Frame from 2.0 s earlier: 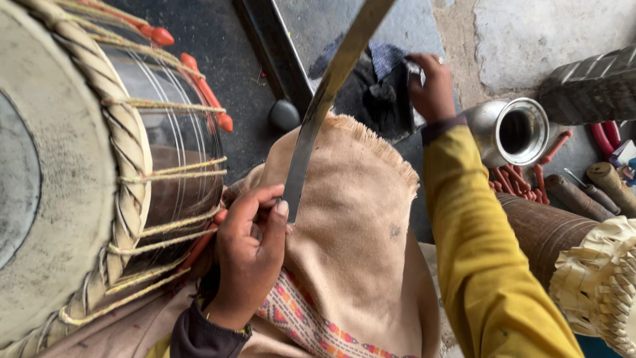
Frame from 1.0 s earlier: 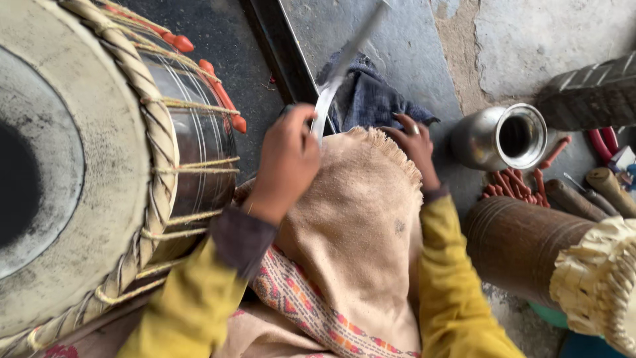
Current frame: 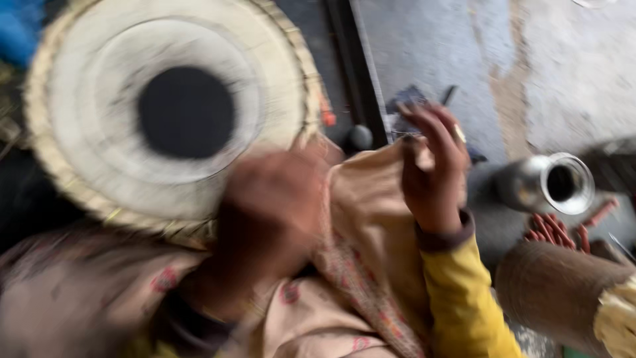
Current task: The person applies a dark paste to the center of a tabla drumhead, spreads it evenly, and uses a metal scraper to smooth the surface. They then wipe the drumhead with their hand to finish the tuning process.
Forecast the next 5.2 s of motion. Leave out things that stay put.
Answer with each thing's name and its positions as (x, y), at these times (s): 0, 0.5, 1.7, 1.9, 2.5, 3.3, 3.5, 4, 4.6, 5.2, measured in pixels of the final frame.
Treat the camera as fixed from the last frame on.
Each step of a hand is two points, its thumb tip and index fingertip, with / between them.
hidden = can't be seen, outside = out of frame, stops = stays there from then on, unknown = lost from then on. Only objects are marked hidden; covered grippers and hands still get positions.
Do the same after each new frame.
tabla drum with black center: (177, 114) (193, 119) (249, 131) (152, 147) (100, 141) (89, 146) (103, 146) (114, 145) (105, 141) (102, 140)
left hand: (302, 168)/(302, 136) (110, 124)/(59, 90) unknown
right hand: (409, 133)/(407, 108) (297, 12)/outside (338, 53)/outside (342, 99)/(343, 10) (244, 281)/(256, 193) (209, 302)/(212, 222) (230, 271)/(256, 187) (228, 296)/(238, 200) (191, 339)/(193, 245) (206, 315)/(214, 218)

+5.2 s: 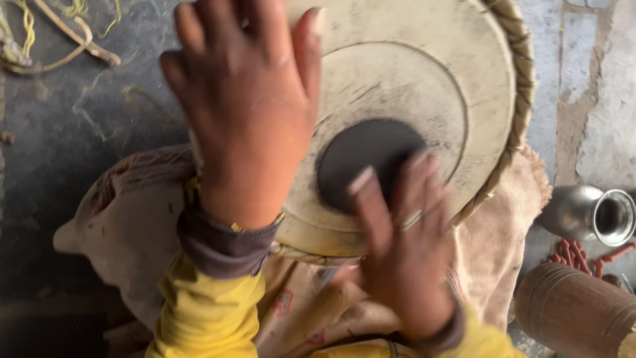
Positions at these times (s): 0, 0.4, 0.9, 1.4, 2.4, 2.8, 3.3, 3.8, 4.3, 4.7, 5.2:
tabla drum with black center: (363, 107) (361, 108) (362, 108) (360, 106) (359, 102) (361, 103) (362, 122) (362, 120) (360, 115) (362, 110) (371, 106)
right hand: (314, 282)/(337, 192) (315, 318)/(293, 263) (395, 235)/(395, 183) (587, 52)/(492, 1) (502, 96)/(486, 6) (511, 106)/(502, 4) (517, 120)/(503, 11) (533, 115)/(510, 1) (529, 114)/(504, 1) (526, 113)/(503, 4) (524, 121)/(504, 14)

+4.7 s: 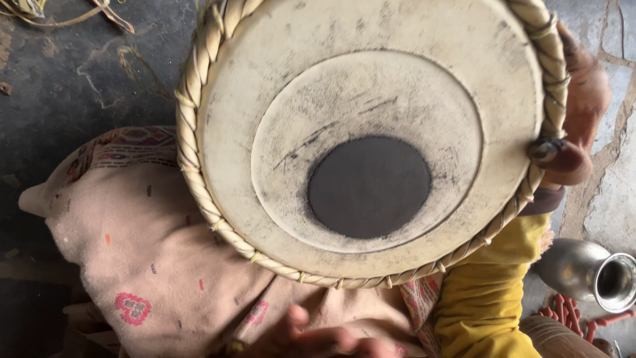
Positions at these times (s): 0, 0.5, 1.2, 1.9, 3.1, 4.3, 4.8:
tabla drum with black center: (370, 117) (380, 114) (380, 118) (381, 119) (382, 116) (384, 110) (384, 95)
left hand: (379, 344)/(385, 281) (378, 331)/(380, 256) (392, 345)/(393, 259) (445, 202)/(429, 101) (506, 228)/(551, 126) (472, 235)/(520, 133) (465, 170)/(487, 78)
right hand: (547, 148)/(539, 26) (543, 157)/(539, 37) (542, 159)/(542, 41) (567, 147)/(557, 27) (574, 152)/(564, 20) (562, 140)/(553, 22) (552, 86)/outside

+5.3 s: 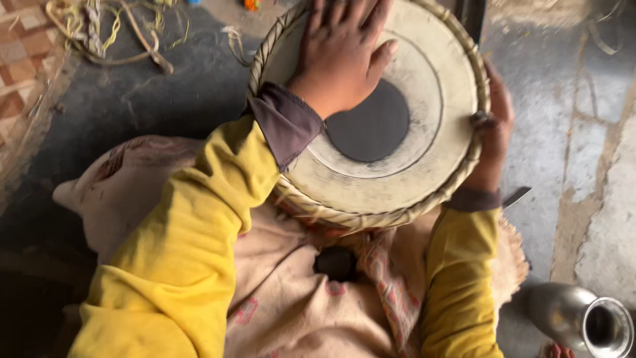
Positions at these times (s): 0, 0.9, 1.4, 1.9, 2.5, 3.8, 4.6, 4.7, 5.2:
tabla drum with black center: (368, 114) (372, 100) (368, 112) (364, 111) (362, 112) (350, 119) (361, 119) stops
smooth black polishing stone: hidden hidden hidden hidden hidden hidden (503, 313) (504, 320) (512, 322)
left hand: (403, 66)/(384, 10) (412, 60)/(414, 38) (425, 100)/(428, 51) (415, 123)/(438, 78) (403, 86)/(392, 73) (191, 28)/(222, 20) (257, 40)/(259, 28) (248, 40)/(254, 29) (226, 35)/(236, 28)
right hand: (485, 111)/(485, 60) (470, 162)/(489, 119) (476, 135)/(479, 86) (472, 131)/(494, 80) (468, 144)/(487, 82) (428, 185)/(435, 173) (484, 300)/(516, 297) (481, 305)/(522, 302) (491, 331)/(504, 304)

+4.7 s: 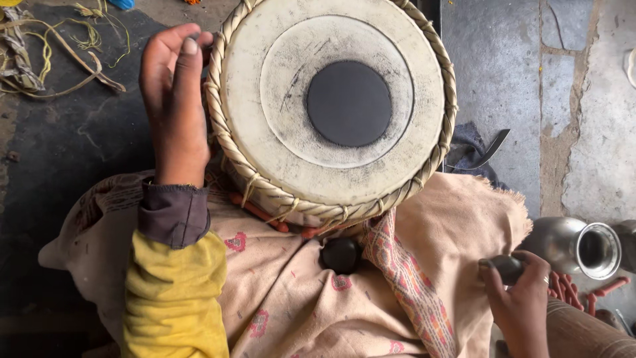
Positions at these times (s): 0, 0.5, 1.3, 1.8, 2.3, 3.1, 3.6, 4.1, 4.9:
tabla drum with black center: (331, 109) (331, 109) (331, 109) (337, 105) (336, 106) (339, 105) (345, 99) (343, 106) (346, 109)
smooth black polishing stone: (505, 270) (512, 269) (511, 262) (520, 266) (477, 199) outside hidden hidden hidden
left hand: (193, 50)/(197, 34) (167, 48)/(176, 37) (192, 22)/(193, 10) (265, 42)/outside (246, 45)/outside (248, 32)/(243, 4) (241, 39)/(239, 12) (237, 34)/outside (235, 44)/(224, 1)
right hand: (482, 260)/(518, 249) (494, 282)/(502, 254) (500, 254)/(509, 255) (484, 267)/(495, 271) (503, 176)/(460, 163) (316, 83)/(316, 60) (290, 155)/(280, 133) (332, 57)/(341, 20) (318, 138)/(322, 99)

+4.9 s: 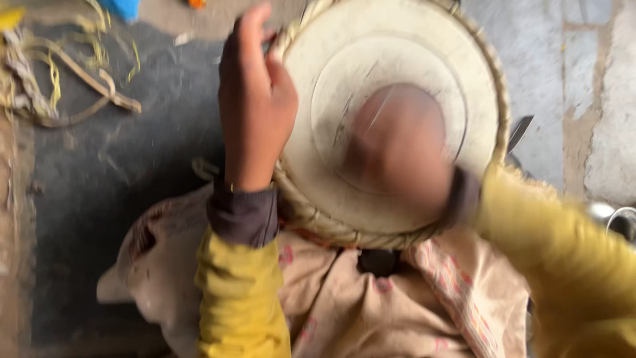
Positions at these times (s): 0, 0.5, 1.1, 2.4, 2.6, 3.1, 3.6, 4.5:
tabla drum with black center: (388, 121) (384, 119) (387, 114) (387, 108) (379, 100) (379, 115) stops
smooth black polishing stone: hidden hidden hidden (397, 219) (475, 141) hidden hidden hidden
left hand: (267, 60)/(258, 19) (269, 50)/(260, 16) (266, 54)/(265, 16) (267, 79)/(253, 29) (258, 121)/(235, 105) (310, 103)/(254, 29) (322, 95)/(263, 20) (298, 67)/(263, 29)
right hand: (359, 152)/(365, 115) (366, 121)/(383, 77) (352, 178)/(361, 135) (361, 207)/(418, 147) (429, 132)/(482, 89) outside (625, 322)/(602, 278) (331, 109)/(351, 50)

